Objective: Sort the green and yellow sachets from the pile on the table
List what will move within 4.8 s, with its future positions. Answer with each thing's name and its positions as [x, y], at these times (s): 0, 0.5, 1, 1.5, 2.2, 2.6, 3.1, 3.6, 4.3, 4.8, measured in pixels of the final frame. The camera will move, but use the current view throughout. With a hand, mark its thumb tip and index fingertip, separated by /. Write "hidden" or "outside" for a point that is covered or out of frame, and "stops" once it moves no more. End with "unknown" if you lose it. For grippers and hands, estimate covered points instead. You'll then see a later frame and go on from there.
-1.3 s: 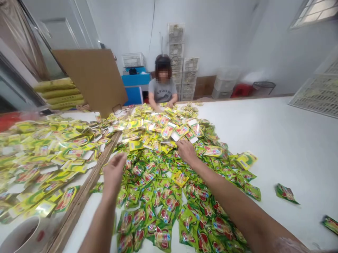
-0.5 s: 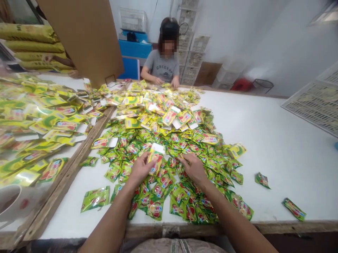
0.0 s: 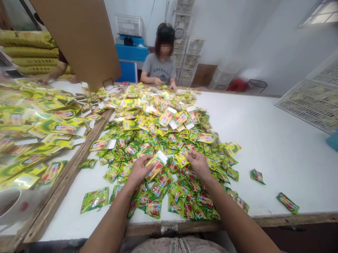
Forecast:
yellow sleeve packet with white flap: [156, 166] [159, 172] [160, 169] [162, 171] [159, 168] [157, 171] [159, 169] [158, 167] [43, 111] hidden
small yellow sachet: [182, 159] [173, 157] [173, 158] [172, 162] hidden hidden hidden hidden hidden hidden
green sachet: hidden hidden hidden hidden [176, 157] [172, 160] [168, 157] hidden hidden hidden
left hand: [157, 163]/[155, 158] [163, 165]/[161, 161] [162, 164]/[161, 160] [163, 167]/[162, 162] [161, 163]/[158, 159] [160, 163]/[159, 160] [163, 164]/[160, 158] [162, 162]/[161, 159] [80, 117]/[43, 114] [145, 150]/[141, 145]
right hand: [183, 153]/[186, 158] [173, 162]/[174, 154] [173, 160]/[176, 163] [172, 164]/[182, 166] [179, 155]/[184, 160] [174, 159]/[183, 162] [167, 159]/[169, 160] [158, 171]/[159, 164] [168, 129]/[157, 120] [145, 133]/[143, 135]

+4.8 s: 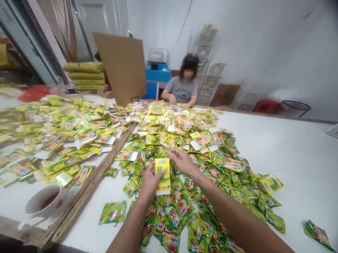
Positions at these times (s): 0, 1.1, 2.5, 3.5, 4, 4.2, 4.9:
yellow sleeve packet with white flap: [163, 176] [173, 202] [172, 202] [172, 207] [158, 181] hidden hidden
small yellow sachet: hidden [192, 184] [179, 185] hidden hidden hidden hidden
left hand: [168, 168]/[162, 162] [178, 204]/[169, 186] [177, 193]/[171, 186] [178, 195]/[177, 188] [157, 176]/[155, 169] unknown
right hand: [169, 151]/[165, 151] [190, 182]/[190, 182] [188, 175]/[185, 167] [178, 195]/[173, 178] [177, 171]/[174, 162] [182, 163]/[174, 151] [171, 161]/[172, 157]

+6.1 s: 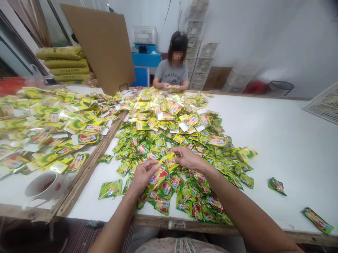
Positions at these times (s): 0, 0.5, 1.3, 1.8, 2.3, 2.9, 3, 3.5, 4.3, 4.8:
yellow sleeve packet with white flap: [159, 175] [161, 176] [162, 175] [162, 175] [162, 177] [164, 180] [167, 176] [166, 177] [170, 178] [171, 178]
small yellow sachet: [170, 160] [170, 161] [169, 164] [168, 166] [170, 167] [171, 168] [172, 166] [174, 167] [177, 170] [178, 169]
left hand: [161, 166]/[161, 164] [165, 169]/[164, 165] [164, 167]/[164, 164] [164, 169]/[163, 165] [167, 170]/[166, 166] [168, 172]/[167, 168] [170, 176]/[169, 167] [173, 185]/[173, 177] [177, 182]/[177, 181] [176, 181]/[177, 178]
right hand: [169, 160]/[174, 159] [167, 163]/[172, 158] [169, 165]/[170, 163] [168, 168]/[170, 167] [166, 172]/[171, 174] [167, 176]/[169, 177] [169, 172]/[170, 172] [183, 180]/[177, 178] [183, 170]/[177, 173] [188, 166]/[180, 168]

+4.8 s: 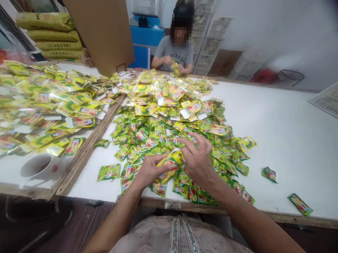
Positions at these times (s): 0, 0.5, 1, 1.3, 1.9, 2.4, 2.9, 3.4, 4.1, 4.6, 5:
small yellow sachet: [177, 156] [176, 155] [176, 155] [176, 157] hidden hidden hidden hidden hidden hidden [190, 159]
left hand: [175, 167]/[175, 165] [173, 166]/[174, 160] [172, 164]/[174, 159] [174, 166]/[174, 162] [175, 164]/[175, 161] [176, 165]/[175, 162] [176, 177]/[174, 166] [175, 178]/[172, 172] [173, 176]/[170, 160] [172, 179]/[171, 163] [168, 173]/[166, 160]
right hand: [188, 153]/[180, 156] [177, 155]/[179, 155] [176, 161]/[178, 160] [176, 163]/[180, 165] [171, 172]/[171, 170] [170, 170]/[177, 170] [171, 165]/[174, 165] [170, 169]/[170, 177] [186, 157]/[181, 159] [185, 165]/[180, 168] [194, 158]/[197, 164]

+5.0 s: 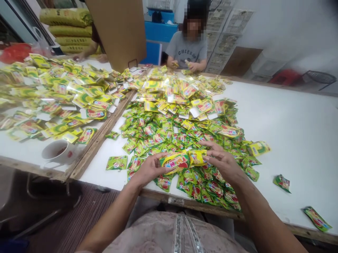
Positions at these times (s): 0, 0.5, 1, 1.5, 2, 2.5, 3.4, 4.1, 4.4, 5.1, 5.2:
yellow sleeve packet with white flap: [175, 162] [182, 149] [181, 147] [188, 166] [188, 169] [183, 164] [182, 171] [187, 170] [183, 172] [177, 180] [177, 180]
small yellow sachet: [198, 157] [207, 160] [210, 158] stops
green sachet: hidden hidden hidden hidden hidden hidden hidden [230, 157] [224, 155] [187, 161] [185, 161]
left hand: [174, 169]/[172, 156] [185, 153]/[179, 142] [187, 146]/[181, 139] [186, 155]/[183, 156] [189, 156]/[187, 158] [181, 155]/[177, 155] [187, 171]/[187, 168] [191, 157]/[185, 163] [188, 159]/[181, 165] [182, 164]/[180, 165] [185, 170]/[181, 167]
right hand: [202, 156]/[204, 163] [212, 159]/[213, 167] [223, 159]/[219, 159] [195, 170]/[190, 169] [188, 173]/[185, 175] [196, 171]/[195, 175] [191, 162]/[193, 166] [234, 163]/[227, 153] [232, 160]/[224, 152] [188, 160]/[193, 164] [186, 163]/[191, 166]

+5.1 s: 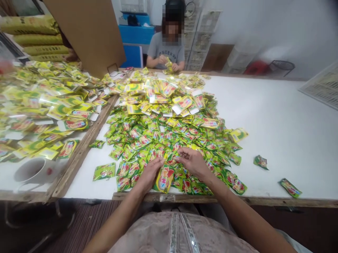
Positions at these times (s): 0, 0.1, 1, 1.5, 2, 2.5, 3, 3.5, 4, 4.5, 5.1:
yellow sleeve packet with white flap: [164, 178] [165, 177] [163, 179] [55, 108] hidden hidden hidden hidden hidden hidden hidden
small yellow sachet: [195, 148] [195, 148] [195, 148] [191, 151] [183, 153] [188, 147] [186, 150] [182, 151] [173, 150] [175, 156] [170, 157]
yellow sleeve packet with white flap: [134, 110] [134, 110] [134, 110] [134, 110] [134, 110] [132, 104] [140, 124] [148, 156] [148, 164] [161, 167] [160, 168]
left hand: [167, 161]/[167, 163] [170, 167]/[168, 164] [170, 179]/[168, 165] [90, 112]/[83, 109] unknown
right hand: [173, 157]/[178, 159] [171, 159]/[176, 161] [165, 172]/[159, 168] [191, 154]/[190, 143] [181, 154]/[183, 145] [184, 148]/[185, 146] [183, 149]/[186, 152] [178, 149]/[184, 150] [172, 150]/[173, 148] [172, 154]/[177, 159] [172, 160]/[171, 152]

